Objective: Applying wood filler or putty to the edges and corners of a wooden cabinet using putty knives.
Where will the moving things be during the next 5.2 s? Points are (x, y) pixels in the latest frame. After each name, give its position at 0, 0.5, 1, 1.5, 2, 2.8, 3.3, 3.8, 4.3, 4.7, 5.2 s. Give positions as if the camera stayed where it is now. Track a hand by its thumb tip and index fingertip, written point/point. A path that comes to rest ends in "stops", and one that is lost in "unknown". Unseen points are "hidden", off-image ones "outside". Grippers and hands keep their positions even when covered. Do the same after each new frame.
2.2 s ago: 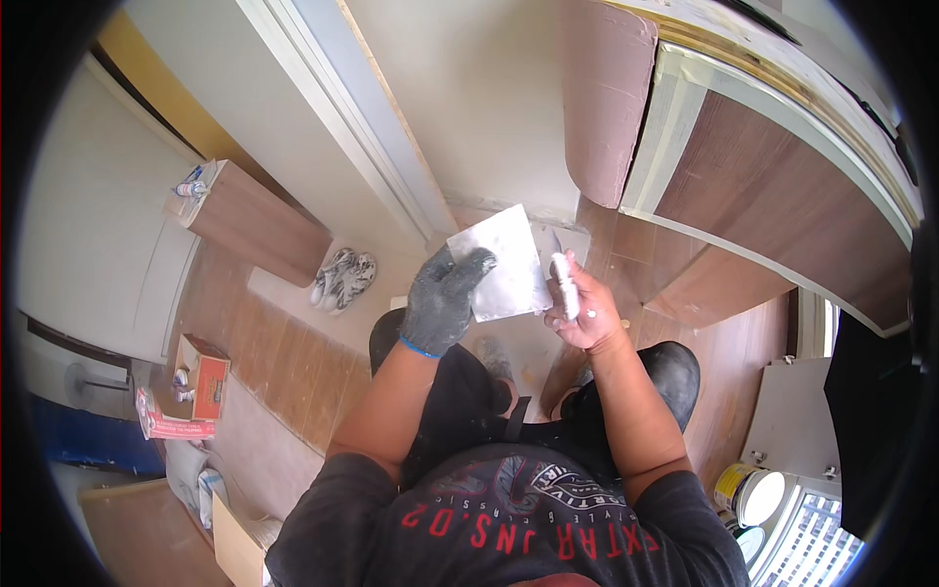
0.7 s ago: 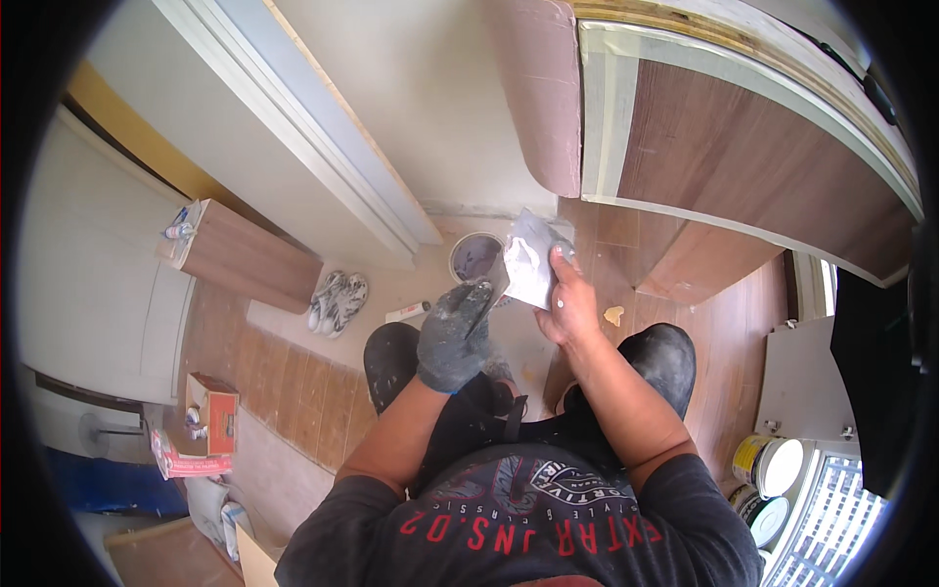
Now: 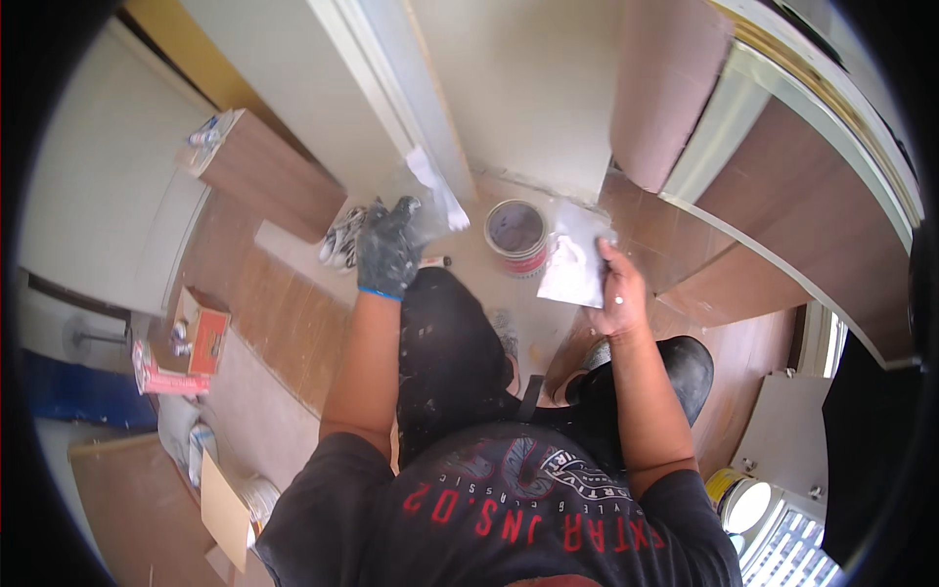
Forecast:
flat metal putty scraper: (425, 198) (400, 321) (403, 330) (408, 328) (430, 270) (510, 245) (559, 244) (561, 244) (563, 247) (544, 246) (533, 278)
metal scraper loaded with putty: (577, 255) (635, 257) (598, 241) (597, 249) (572, 251) (582, 244) (606, 235) (599, 237) (601, 234) (586, 244) (604, 235)
left hand: (422, 216)/(419, 193) (395, 323)/(394, 320) (400, 336)/(405, 328) (403, 337)/(408, 328) (421, 275)/(424, 268) (483, 268)/(511, 244) (537, 289)/(549, 249) (551, 286)/(563, 247) (544, 275)/(556, 241) (536, 276)/(547, 249) (521, 308)/(548, 278)
right hand: (604, 238)/(577, 232) (653, 242)/(633, 232) (617, 224)/(591, 221) (617, 227)/(592, 225) (592, 227)/(566, 226) (610, 229)/(586, 213) (623, 247)/(602, 238) (623, 246)/(598, 243) (619, 239)/(598, 233) (616, 227)/(594, 217) (628, 235)/(611, 227)

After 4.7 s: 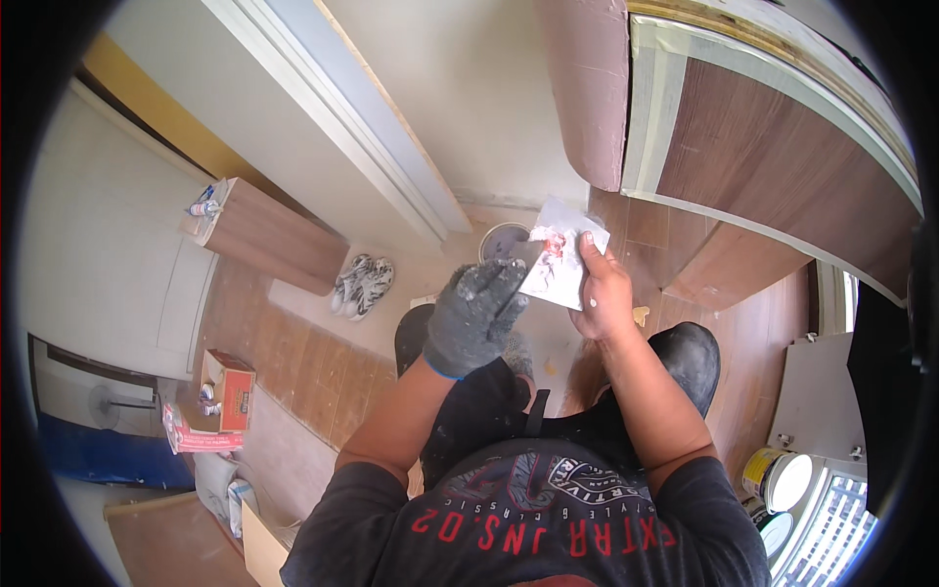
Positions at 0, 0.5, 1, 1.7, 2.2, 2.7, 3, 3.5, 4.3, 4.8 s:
flat metal putty scraper: (516, 264) (517, 296) (474, 246) (443, 247) (513, 286) (539, 267) (541, 264) (544, 261) (513, 254) (499, 269)
metal scraper loaded with putty: (563, 254) (580, 241) (524, 282) (572, 248) (564, 264) (574, 252) (578, 248) (576, 249) (571, 248) (582, 244)
left hand: (514, 293)/(519, 266) (511, 327)/(530, 294) (469, 261)/(463, 221) (456, 259)/(447, 241) (504, 297)/(508, 272) (528, 305)/(532, 273) (533, 292)/(531, 267) (540, 295)/(541, 262) (522, 280)/(530, 242) (486, 305)/(501, 270)
right hand: (589, 231)/(567, 226) (601, 236)/(587, 232) (551, 256)/(544, 255) (597, 229)/(572, 226) (585, 242)/(572, 232) (598, 248)/(580, 248) (599, 250)/(582, 259) (600, 248)/(585, 254) (601, 234)/(583, 241) (619, 226)/(593, 221)

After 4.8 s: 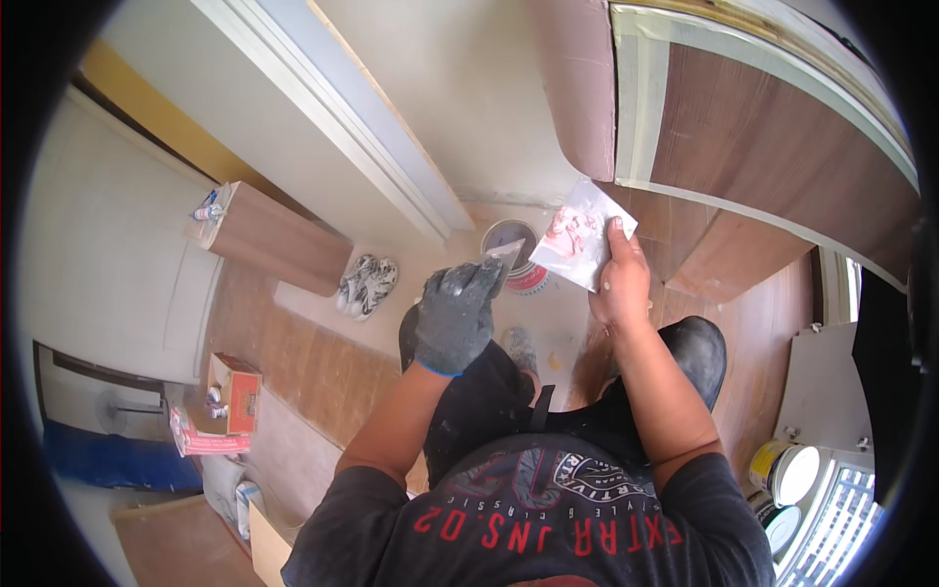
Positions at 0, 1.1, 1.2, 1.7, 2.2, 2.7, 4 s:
flat metal putty scraper: (499, 261) (471, 268) (466, 258) (500, 290) (520, 259) (550, 256) (515, 262)
metal scraper loaded with putty: (581, 235) (565, 252) (562, 252) (556, 257) (575, 243) (575, 245) (567, 245)
left hand: (487, 297)/(502, 262) (492, 274)/(487, 256) (477, 264)/(471, 249) (503, 296)/(509, 276) (513, 283)/(512, 258) (536, 287)/(536, 254) (526, 274)/(533, 240)
right hand: (618, 215)/(592, 211) (585, 227)/(554, 226) (586, 226)/(556, 225) (588, 236)/(564, 232) (599, 240)/(582, 238) (596, 244)/(579, 244) (594, 230)/(578, 228)

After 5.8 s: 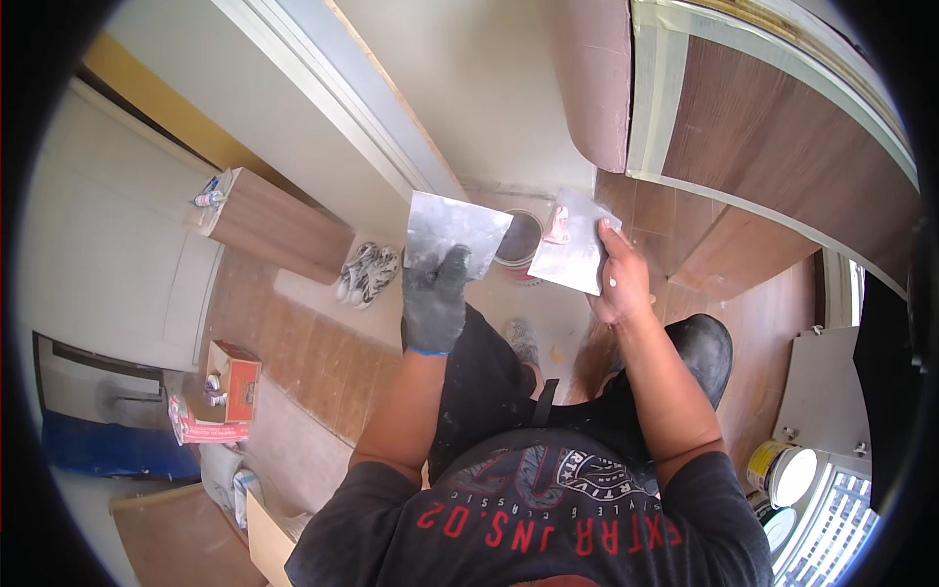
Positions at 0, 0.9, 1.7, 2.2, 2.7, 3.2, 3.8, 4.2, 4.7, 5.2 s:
flat metal putty scraper: (453, 235) (551, 249) (561, 246) (525, 265) (537, 262) (530, 264) (609, 270) (579, 255) (773, 152) hidden
metal scraper loaded with putty: (574, 244) (579, 241) (582, 240) (577, 250) (576, 252) (575, 255) (683, 263) (731, 252) (744, 262) (678, 246)
left hand: (468, 261)/(457, 243) (529, 281)/(530, 249) (539, 288)/(541, 253) (498, 285)/(520, 248) (525, 298)/(532, 263) (509, 287)/(532, 251) (595, 285)/(608, 261) (582, 260)/(584, 215) (767, 185)/(797, 150) unknown
right hand: (603, 218)/(579, 214) (602, 241)/(587, 230) (602, 235)/(589, 231) (608, 224)/(581, 213) unknown

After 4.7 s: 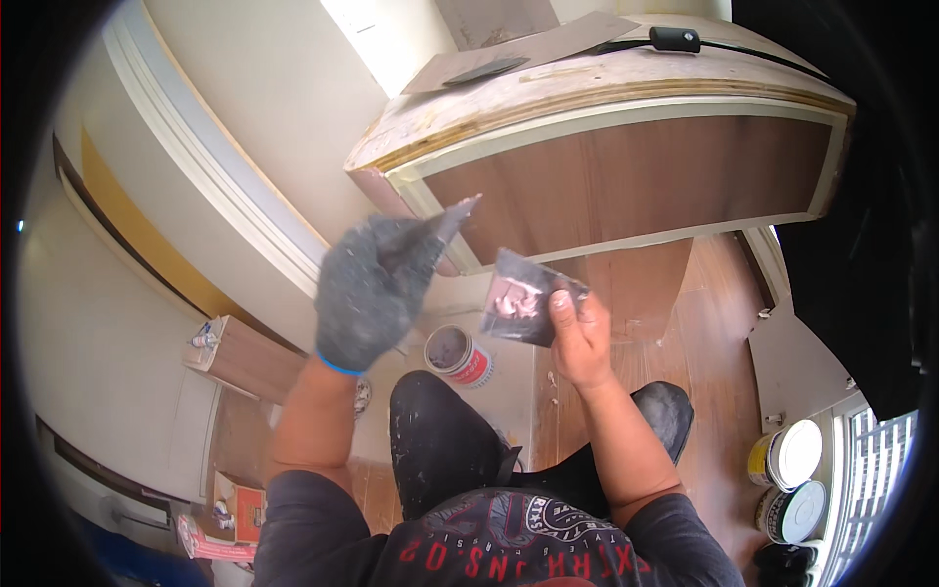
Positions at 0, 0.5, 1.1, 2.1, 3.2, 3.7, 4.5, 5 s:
flat metal putty scraper: (437, 232) (556, 72) (563, 78) (487, 280) (561, 138) (633, 142) (502, 89) (454, 94)
metal scraper loaded with putty: (530, 299) (491, 310) (492, 311) (546, 298) (574, 291) (578, 295) (560, 286) (570, 264)
left hand: (445, 252)/(462, 216) (567, 83)/(558, 46) (567, 84)/(554, 51) (482, 266)/(485, 246) (526, 168)/(538, 137) (587, 183)/(614, 126) (493, 81)/(483, 55) (446, 93)/(436, 67)
right hand: (559, 289)/(537, 282) (510, 292)/(497, 299) (511, 291)/(495, 297) (584, 259)/(548, 252) (605, 258)/(568, 250) (606, 255)/(574, 248) (590, 255)/(557, 250) (611, 256)/(584, 239)

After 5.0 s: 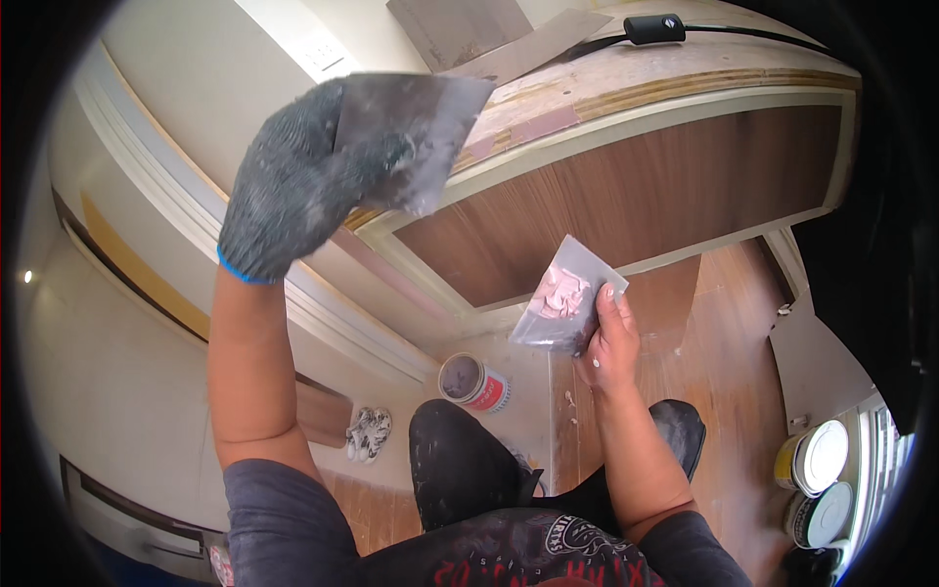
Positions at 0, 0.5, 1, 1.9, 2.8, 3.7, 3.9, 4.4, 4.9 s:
flat metal putty scraper: (414, 139) (492, 272) (468, 127) (503, 110) (453, 134) (443, 136) (430, 122) (445, 137) (471, 361)
metal scraper loaded with putty: (568, 298) (558, 303) (551, 308) (553, 308) (550, 310) (550, 311) (550, 311) (546, 313) (515, 348)
left hand: (402, 143)/(392, 111) (474, 277)/(487, 244) (440, 123)/(432, 76) (476, 111)/(471, 57) (436, 130)/(424, 83) (427, 135)/(416, 85) (415, 116)/(402, 73) (425, 132)/(412, 85) (457, 356)/(457, 329)
right hand: (610, 286)/(581, 269) (601, 306)/(575, 286) (589, 298)/(563, 285) stops

